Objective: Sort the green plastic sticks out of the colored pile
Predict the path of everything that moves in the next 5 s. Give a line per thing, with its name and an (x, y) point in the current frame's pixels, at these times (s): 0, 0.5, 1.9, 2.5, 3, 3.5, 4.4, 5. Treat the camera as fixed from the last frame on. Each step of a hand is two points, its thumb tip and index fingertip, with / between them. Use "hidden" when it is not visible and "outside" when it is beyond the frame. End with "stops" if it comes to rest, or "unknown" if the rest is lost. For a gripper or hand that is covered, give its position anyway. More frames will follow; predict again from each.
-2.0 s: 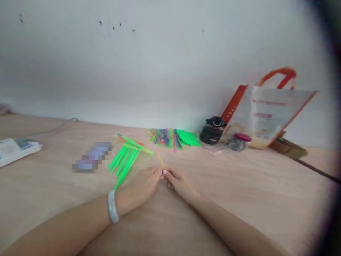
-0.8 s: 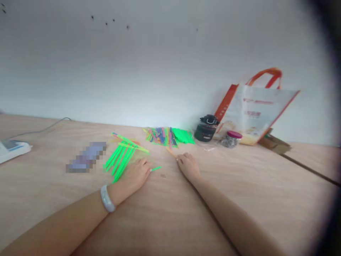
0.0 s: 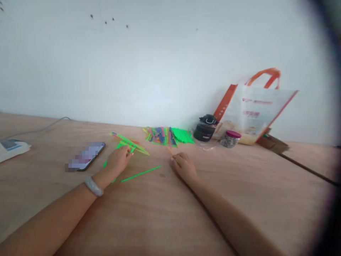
yellow plastic propeller blade: (135, 147) (160, 169) (176, 156) stops
green plastic stick: (125, 165) (136, 177) (138, 172) (138, 173) (140, 173) hidden hidden hidden
green plastic propeller blade: hidden hidden hidden hidden hidden (154, 163) (171, 158) (173, 159)
green plastic stick: hidden hidden hidden hidden (125, 162) (135, 174) (139, 174) (138, 173)
left hand: (133, 153)/(131, 153) (155, 172)/(154, 172) (147, 169)/(151, 168) (148, 170)/(151, 169) (133, 156)/(133, 151) (151, 170)/(154, 170) (148, 171)/(154, 165) (142, 163)/(145, 159)
right hand: (174, 158)/(172, 159) (156, 166)/(154, 169) (175, 158)/(174, 159) (174, 158)/(173, 158) (173, 159)/(172, 158) (156, 163)/(153, 165) (171, 158)/(170, 158) (172, 158)/(170, 160)

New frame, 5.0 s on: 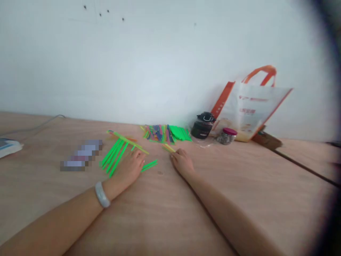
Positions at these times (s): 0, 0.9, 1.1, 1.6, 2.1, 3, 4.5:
yellow plastic propeller blade: (135, 146) (157, 163) (157, 163) (169, 156) (171, 158) (173, 154) (174, 155)
green plastic stick: (124, 164) (135, 174) (134, 174) (137, 175) (138, 172) (140, 172) (137, 175)
left hand: (143, 161)/(146, 157) (153, 170)/(154, 168) (152, 169)/(153, 170) (152, 168)/(151, 175) (145, 170)/(150, 164) (149, 169)/(153, 166) (130, 153)/(134, 147)
right hand: (173, 155)/(171, 157) (156, 164)/(156, 171) (155, 163)/(156, 171) (167, 153)/(164, 159) (172, 159)/(170, 155) (174, 153)/(172, 153) (166, 155)/(163, 156)

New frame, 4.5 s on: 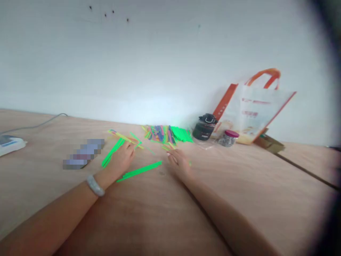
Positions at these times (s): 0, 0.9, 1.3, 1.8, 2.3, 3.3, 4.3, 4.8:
green plastic propeller blade: (131, 142) (174, 147) (168, 154) (172, 155) (172, 155) (172, 155) hidden hidden
green plastic stick: (119, 159) (135, 170) (136, 170) (137, 169) hidden hidden hidden hidden
yellow plastic propeller blade: hidden (128, 139) (128, 139) (128, 139) (145, 144) (157, 157) (172, 153) (173, 154)
green plastic stick: hidden (119, 157) (119, 157) (119, 157) (128, 158) (134, 170) (137, 168) (137, 168)
left hand: (134, 151)/(138, 145) (148, 163)/(148, 166) (145, 168)/(151, 164) (143, 162)/(147, 158) (134, 153)/(139, 146) (148, 164)/(148, 168) (143, 168)/(151, 164) (144, 168)/(150, 164)
right hand: (168, 154)/(165, 155) (172, 149)/(168, 153) (168, 156)/(167, 157) (172, 155)/(171, 156) (167, 155)/(164, 157) (158, 156)/(157, 162) (170, 154)/(169, 156) (165, 157)/(164, 160)

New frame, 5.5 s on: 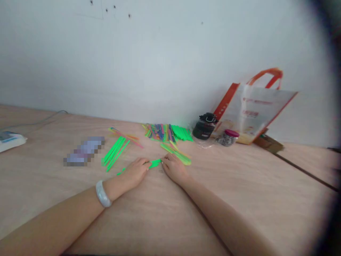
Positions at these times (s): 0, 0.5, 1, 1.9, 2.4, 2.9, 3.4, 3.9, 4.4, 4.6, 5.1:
pink plastic propeller blade: (130, 140) (130, 140) (130, 141) (156, 162) (162, 156) (169, 158) (173, 158) (174, 159) (174, 159) (174, 159) hidden
green plastic stick: (118, 156) (118, 156) (119, 156) (135, 171) (137, 170) (138, 170) (138, 169) (139, 172) hidden hidden hidden
orange plastic propeller blade: hidden hidden hidden hidden hidden hidden hidden (126, 138) (162, 160) (157, 163) (169, 151)
green plastic stick: hidden hidden hidden hidden hidden hidden hidden (115, 153) (139, 169) (135, 172) (137, 171)
left hand: (148, 168)/(154, 166) (147, 167)/(154, 165) (126, 149)/(128, 143) (152, 167)/(153, 169) (152, 167)/(152, 172) (148, 170)/(154, 164) (148, 169)/(153, 165) (123, 149)/(124, 145) (149, 167)/(153, 165) (150, 168)/(152, 168) (152, 166)/(152, 170)
right hand: (163, 162)/(160, 163) (161, 165)/(159, 164) (162, 164)/(160, 163) (156, 163)/(153, 166) (164, 153)/(161, 160) (168, 158)/(167, 160) (168, 158)/(166, 161) (167, 164)/(165, 166) (161, 157)/(159, 164) (154, 163)/(155, 169) (168, 151)/(164, 157)

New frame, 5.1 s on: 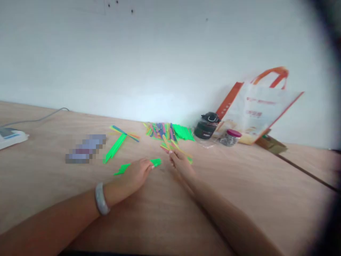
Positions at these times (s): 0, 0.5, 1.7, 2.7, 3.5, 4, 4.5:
orange plastic propeller blade: (171, 151) (173, 156) (176, 158) (176, 158) hidden hidden hidden
blue plastic propeller blade: (124, 133) (124, 133) (130, 137) (156, 161) (169, 157) stops
green plastic stick: hidden hidden (118, 152) (135, 172) (138, 168) (139, 167) (139, 171)
left hand: (153, 166)/(153, 169) (147, 168)/(153, 164) (123, 147)/(126, 145) (153, 165)/(153, 168) (148, 169)/(151, 162) (149, 168)/(152, 161) (120, 148)/(122, 145)
right hand: (169, 151)/(166, 156) (170, 157)/(168, 159) (171, 163)/(168, 163) (154, 164)/(153, 169) (171, 158)/(169, 158) (171, 157)/(168, 157) (169, 163)/(167, 164)

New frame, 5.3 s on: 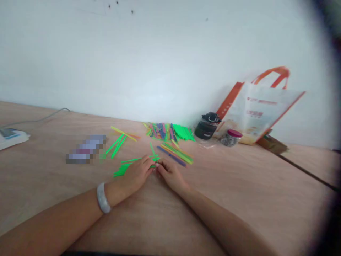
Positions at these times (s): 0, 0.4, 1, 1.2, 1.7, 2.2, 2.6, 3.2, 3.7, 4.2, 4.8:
green plastic propeller blade: (157, 162) (157, 160) (171, 157) (174, 156) (174, 158) hidden hidden hidden hidden hidden hidden
yellow plastic propeller blade: (124, 133) (124, 133) (124, 133) (124, 133) (124, 133) (127, 136) (165, 156) (156, 162) (170, 156) stops
green plastic stick: (112, 146) (112, 146) (112, 146) (112, 146) (112, 146) (114, 150) (143, 165) (134, 172) (135, 176) (133, 173) (132, 173)
left hand: (152, 167)/(154, 167) (153, 164)/(153, 167) (146, 169)/(151, 159) (146, 167)/(150, 160) (133, 151)/(135, 145) (121, 145)/(122, 145) (151, 164)/(153, 161) (154, 167)/(153, 168) (153, 175)/(155, 169) (147, 168)/(150, 161) (120, 144)/(121, 141)
right hand: (156, 164)/(157, 171) (158, 161)/(157, 167) (170, 159)/(169, 160) (172, 157)/(171, 159) (166, 163)/(165, 165) (168, 164)/(165, 165) (165, 155)/(162, 163) (155, 165)/(155, 170) (170, 159)/(168, 158) (170, 158)/(168, 160) (166, 161)/(165, 163)

